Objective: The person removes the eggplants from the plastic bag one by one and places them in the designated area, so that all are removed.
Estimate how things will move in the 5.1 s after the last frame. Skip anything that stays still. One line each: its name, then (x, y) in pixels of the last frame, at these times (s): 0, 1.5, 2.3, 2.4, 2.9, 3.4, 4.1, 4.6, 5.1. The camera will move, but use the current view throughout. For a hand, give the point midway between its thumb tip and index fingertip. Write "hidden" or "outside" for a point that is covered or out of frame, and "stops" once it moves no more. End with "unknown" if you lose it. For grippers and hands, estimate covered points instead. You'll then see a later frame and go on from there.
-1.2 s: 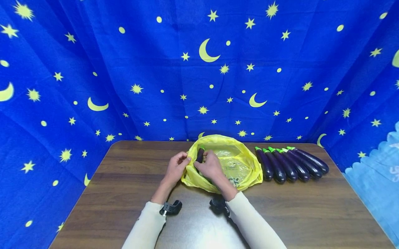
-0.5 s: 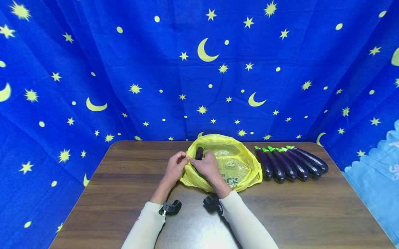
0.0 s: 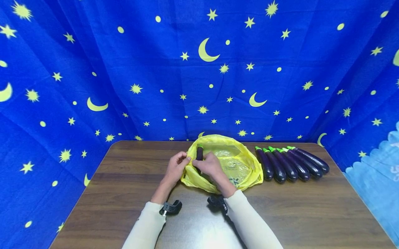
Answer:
purple eggplant with green stem: (200, 158) (212, 162) (225, 161) (228, 162) (246, 160) (261, 157) (284, 146) (297, 145) (307, 144)
right hand: (196, 165) (212, 166) (227, 162) (230, 162) (248, 160) (264, 156) (288, 148) (301, 144) (311, 142)

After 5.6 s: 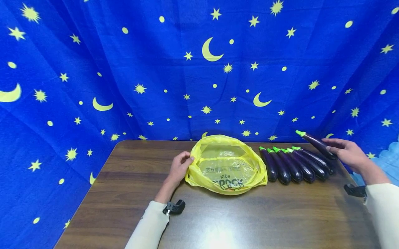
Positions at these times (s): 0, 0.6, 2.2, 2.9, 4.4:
purple eggplant with green stem: (318, 145) (321, 151) (325, 157) hidden hidden
right hand: (324, 144) (329, 151) (333, 154) unknown

